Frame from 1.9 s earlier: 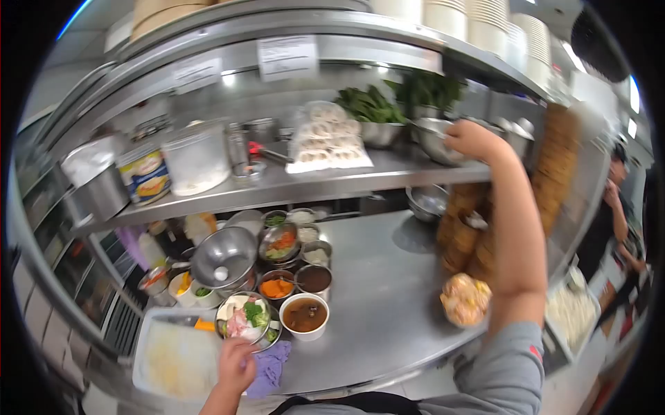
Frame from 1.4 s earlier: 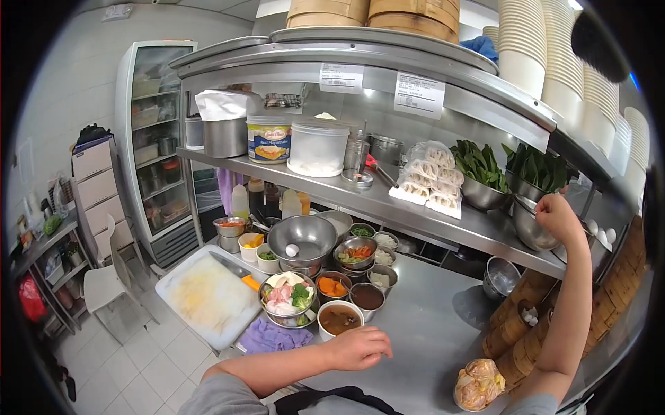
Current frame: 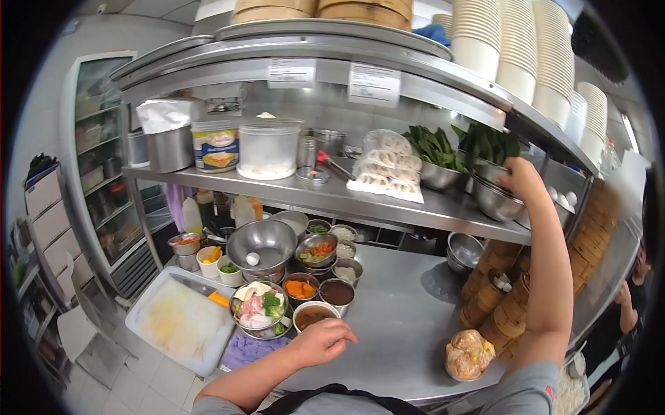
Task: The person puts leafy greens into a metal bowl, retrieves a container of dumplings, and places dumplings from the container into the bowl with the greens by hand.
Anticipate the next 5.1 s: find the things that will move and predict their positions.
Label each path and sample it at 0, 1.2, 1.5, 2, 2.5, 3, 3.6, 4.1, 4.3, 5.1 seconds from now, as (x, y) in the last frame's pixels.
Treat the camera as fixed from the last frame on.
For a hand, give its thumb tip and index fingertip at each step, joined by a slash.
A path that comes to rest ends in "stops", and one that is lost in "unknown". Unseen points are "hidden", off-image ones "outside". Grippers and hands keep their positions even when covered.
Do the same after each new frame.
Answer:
steel mixing bowl: (497, 183) (373, 352) (370, 353) (391, 310) (408, 296) (405, 312) (416, 318) (417, 316) (420, 317) (424, 315)
bok choy: hidden hidden hidden (468, 141) (459, 217) (390, 306) (425, 307) (404, 310) (406, 309) (410, 306)
left hand: (342, 340)/(352, 339) (360, 352)/(350, 345) (347, 360)/(353, 350) (363, 323)/(370, 306) (378, 305)/(383, 284) (379, 322)/(384, 305) (390, 327)/(397, 314) (392, 325)/(398, 312) (392, 326)/(400, 310) (403, 323)/(404, 303)
right hand: (503, 181)/(508, 170) (472, 176)/(470, 166) (447, 148)/(447, 144) (476, 125)/(478, 125) (458, 196)/(452, 197) (437, 295)/(438, 292) (462, 285)/(454, 282) (465, 292)/(461, 284) (544, 190)/(542, 184) (533, 186)/(527, 178)

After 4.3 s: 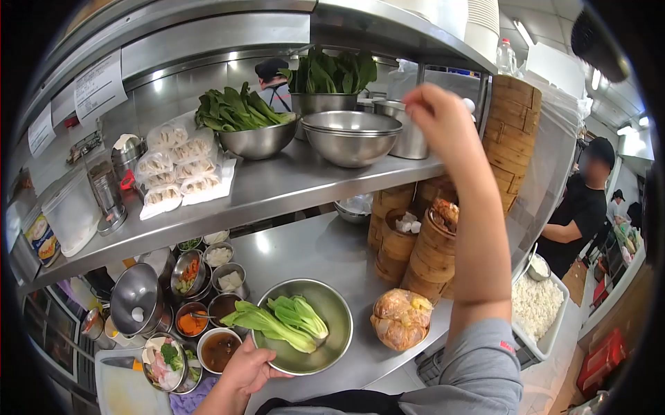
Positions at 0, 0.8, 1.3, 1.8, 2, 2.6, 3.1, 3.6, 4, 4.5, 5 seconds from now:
steel mixing bowl: (302, 327) (310, 321) (303, 327) (219, 391) (209, 400) (135, 409) stops
bok choy: (283, 322) (287, 316) (279, 325) (195, 388) (186, 397) (128, 414) stops
peeled egg: hidden hidden (424, 77) (242, 399) (232, 407) (150, 411) stops
left hand: (272, 352)/(277, 325) (283, 344)/(279, 314) (275, 355)/(271, 323) outside/(198, 390) outside/(185, 398) outside outside outside outside (267, 371)/(267, 371) (281, 373)/(279, 372)
right hand: (417, 105)/(412, 96) (406, 103)/(395, 96) (413, 91)/(419, 78) (266, 344)/(274, 339) (216, 398)/(213, 397) (230, 330)/(232, 329) (191, 259)/(200, 263) (239, 351)/(240, 346) (347, 406)/(348, 404) outside outside

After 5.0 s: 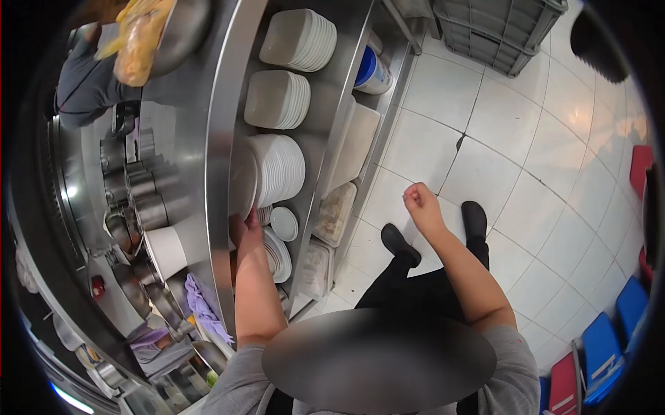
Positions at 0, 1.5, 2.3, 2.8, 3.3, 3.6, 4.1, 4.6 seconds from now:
white plate: (244, 176) (309, 286) (286, 287) (207, 231) (144, 174) stops
left hand: (234, 202)/(236, 200) (281, 300)/(273, 289) (243, 317)/(236, 302) unknown

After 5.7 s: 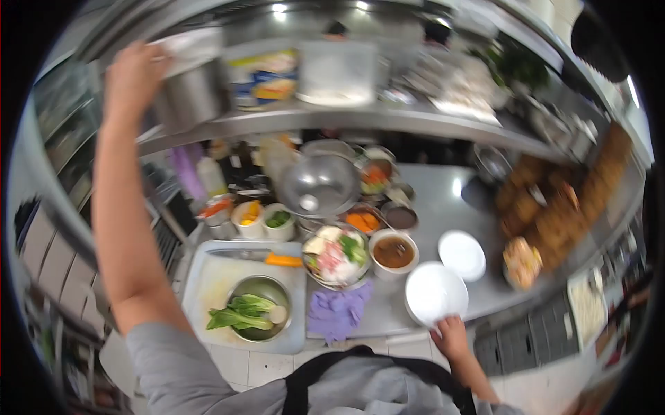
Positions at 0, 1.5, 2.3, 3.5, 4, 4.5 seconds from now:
white bowl: (435, 294) (487, 235) (452, 215) (441, 194) stops
steel bowl of chopped carrots and celery: (375, 172) (375, 172) (375, 172) (408, 227) (394, 277) (399, 276)
dark mushroom pieces: hidden hidden hidden (381, 182) (375, 185) (368, 187)
left hand: (164, 55)/(158, 46) (452, 249)/(444, 234) (373, 311)/(375, 302) (399, 245)/(387, 239) (383, 303)/(373, 299) (387, 299)/(378, 297)
right hand: (434, 330)/(439, 324) (502, 261)/(506, 256) (459, 244)/(460, 228) (395, 175)/(392, 170) (372, 185)/(367, 176) (371, 179)/(367, 175)

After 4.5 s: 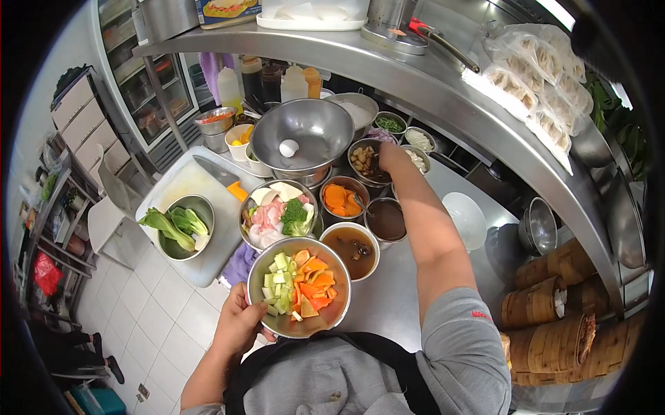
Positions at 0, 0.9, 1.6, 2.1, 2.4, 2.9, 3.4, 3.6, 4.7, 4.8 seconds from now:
steel mixing bowl: (186, 228) (186, 228) (186, 228) (185, 235) (224, 297) (379, 318) (380, 313) stops
bok choy: (177, 226) (177, 226) (177, 226) (175, 231) (210, 274) (362, 301) (348, 295) stops
peeled egg: (202, 241) (202, 241) (202, 241) (219, 290) (233, 323) (369, 336) hidden hidden hidden hidden
steel bowl of chopped carrots and celery: (298, 287) (381, 155) stops
dark mushroom pieces: (378, 166) (465, 231) stops
clear plastic container of dumplings: hidden hidden hidden hidden hidden hidden (264, 311) (264, 311) (295, 315) (286, 324)
left hand: (265, 302)/(261, 292) (372, 160)/(372, 158) (230, 300)/(227, 293) (176, 253)/(178, 239) (194, 318)/(193, 284) (259, 350)/(269, 346) (212, 377)/(213, 370) (219, 395)/(214, 386) (227, 401)/(206, 383) (226, 401)/(205, 384)
right hand: (384, 157)/(384, 152) (485, 213)/(484, 213) (266, 306)/(257, 295) (256, 293)/(252, 284) (295, 337)/(288, 321) (394, 330)/(392, 317) (280, 357)/(281, 355) (241, 353)/(247, 352) (298, 325)/(298, 322) (292, 335)/(292, 332)

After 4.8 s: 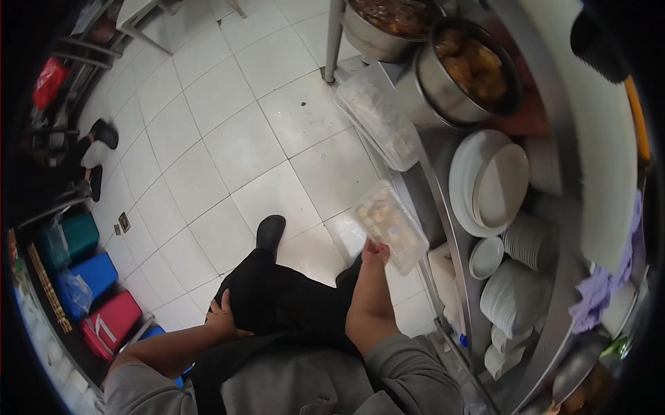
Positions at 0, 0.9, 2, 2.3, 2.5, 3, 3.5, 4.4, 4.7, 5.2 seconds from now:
clear plastic container of dumplings: (390, 226) hidden hidden hidden hidden hidden hidden outside outside outside
purple cloth: (601, 290) (601, 290) (601, 290) (621, 267) hidden hidden hidden hidden outside (390, 306)
right hand: (382, 240)/(382, 236) outside unknown

